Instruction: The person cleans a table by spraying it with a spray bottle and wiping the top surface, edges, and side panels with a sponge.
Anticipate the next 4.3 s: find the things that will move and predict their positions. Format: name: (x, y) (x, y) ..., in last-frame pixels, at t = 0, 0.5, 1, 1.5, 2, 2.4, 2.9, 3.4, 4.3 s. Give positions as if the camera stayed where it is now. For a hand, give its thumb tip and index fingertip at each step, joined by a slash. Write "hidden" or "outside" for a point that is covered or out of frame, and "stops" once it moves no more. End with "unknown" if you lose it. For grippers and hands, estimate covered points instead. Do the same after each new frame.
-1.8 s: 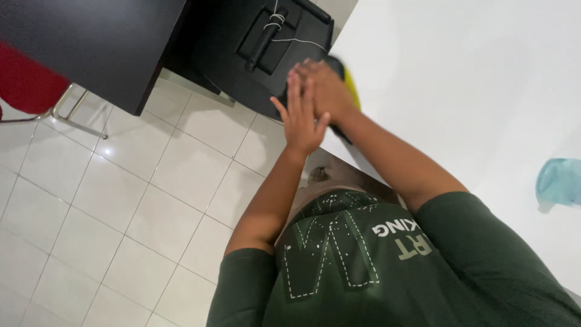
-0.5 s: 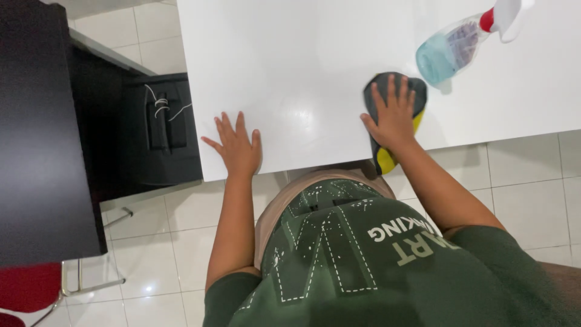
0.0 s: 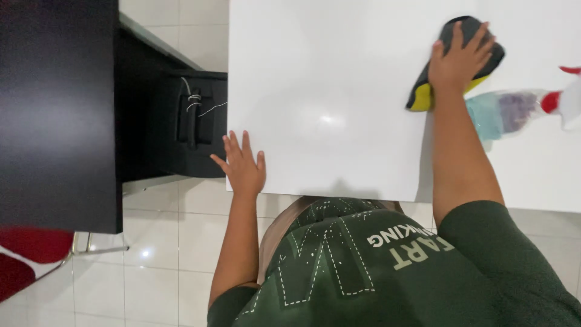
gray and yellow cleaning cloth: (457, 62) (314, 49) (270, 96) (406, 97) (327, 112) (261, 88) (278, 137) (417, 157) (384, 156)
left hand: (261, 151)/(244, 131) (262, 149)/(247, 128) (260, 149)/(245, 128) (254, 150)/(236, 131) (255, 149)/(237, 129) (256, 148)/(239, 127) (251, 142)/(229, 122) (247, 150)/(224, 132) (250, 150)/(228, 133)
right hand: (438, 45)/(458, 23) (287, 48)/(289, 22) (263, 106)/(252, 104) (390, 92)/(390, 79) (299, 117)/(309, 87) (236, 95)/(236, 68) (268, 149)/(257, 144) (399, 156)/(397, 143) (374, 157)/(370, 136)

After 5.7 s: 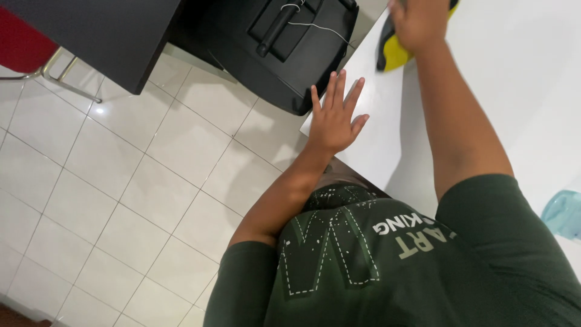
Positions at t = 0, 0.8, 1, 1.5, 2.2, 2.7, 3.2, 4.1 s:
gray and yellow cleaning cloth: (409, 29) (351, 181) (394, 196) (463, 231) (430, 114) (461, 171) (488, 106) (386, 52)
left hand: (367, 115)/(361, 79) (330, 141)/(325, 113) (343, 153)/(343, 123) (360, 157)/(362, 126) (362, 151)/(353, 120) (361, 148)/(351, 117) (364, 149)/(362, 117) (368, 154)/(372, 122)
right hand: (389, 18)/outside (340, 204)/(327, 178) (373, 219)/(370, 191) (448, 232)/(467, 213) (399, 109)/(418, 78) (445, 156)/(455, 145) (455, 91)/(493, 64) (354, 57)/(358, 21)

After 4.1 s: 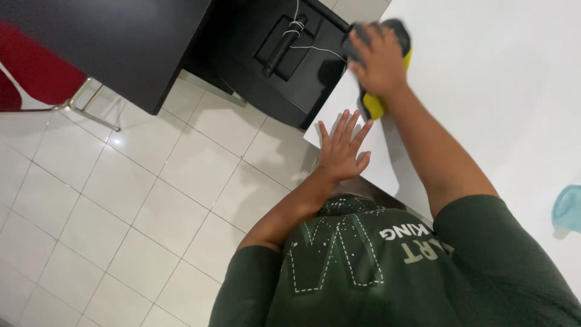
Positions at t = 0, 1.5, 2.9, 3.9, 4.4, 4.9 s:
gray and yellow cleaning cloth: (379, 62) (341, 187) (396, 196) (355, 109) (385, 162) (411, 211)
left hand: (366, 153)/(368, 122) (289, 172)/(278, 147) (309, 173)/(302, 147) (311, 167)/(297, 133) (311, 151)/(302, 115) (257, 175)/(257, 159)
right hand: (351, 67)/(354, 36) (329, 184)/(320, 168) (370, 201)/(387, 173) (330, 117)/(336, 87) unknown

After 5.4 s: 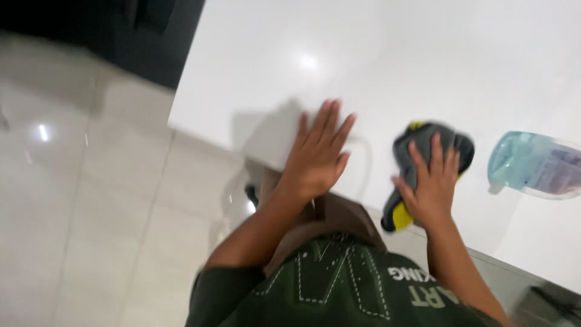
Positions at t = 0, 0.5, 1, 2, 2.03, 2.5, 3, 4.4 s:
gray and yellow cleaning cloth: (427, 168) (439, 103) (415, 64) (473, 7) outside (452, 89) (458, 74) (475, 61)
spray bottle with blue liquid: (545, 165) (545, 165) (545, 165) (545, 165) (545, 165) hidden hidden (377, 15)
left hand: (349, 154)/(353, 114) (338, 45)/outside (296, 19)/outside (312, 52)/(313, 13) (318, 65)/(316, 27) (292, 179)/(278, 167) (311, 198)/(302, 185) (411, 32)/outside
right hand: (392, 177)/(412, 144) (381, 129)/(414, 82) (397, 86)/(400, 57) (467, 27)/outside (469, 26)/outside (462, 94)/(458, 81) (430, 85)/(433, 59) (481, 74)/(484, 49)

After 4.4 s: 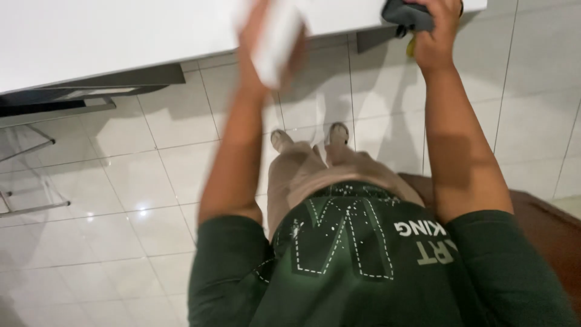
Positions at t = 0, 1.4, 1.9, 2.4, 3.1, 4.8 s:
gray and yellow cleaning cloth: (410, 18) (280, 26) (406, 12) (330, 13) (413, 59) hidden
spray bottle with blue liquid: (277, 41) outside outside outside stops
left hand: (317, 39)/(294, 3) outside outside (238, 5)/outside (306, 15)/outside (320, 42)/outside
right hand: (421, 29)/(414, 5) (275, 57)/(259, 38) (397, 39)/(391, 11) (326, 45)/(316, 14) (381, 51)/(421, 55) unknown

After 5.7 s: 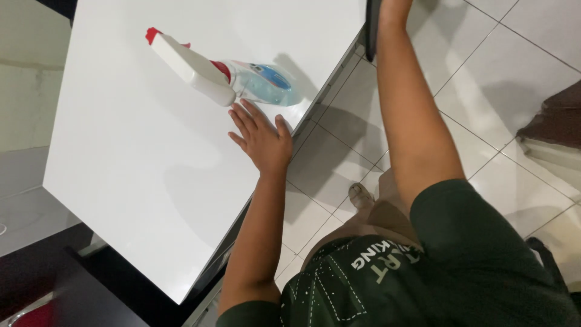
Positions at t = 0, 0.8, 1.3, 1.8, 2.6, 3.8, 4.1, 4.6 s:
gray and yellow cleaning cloth: (372, 25) (365, 19) (312, 93) (365, 22) (356, 25) (360, 17) outside (310, 90)
left hand: (278, 117)/(242, 102) (276, 116)/(240, 99) (278, 112)/(243, 94) (277, 114)/(244, 95) (276, 112)/(243, 93) (279, 111)/(248, 91) (280, 109)/(248, 88) (278, 109)/(246, 85)
right hand: outside outside (295, 99)/(334, 72) outside outside outside outside (300, 103)/(326, 80)

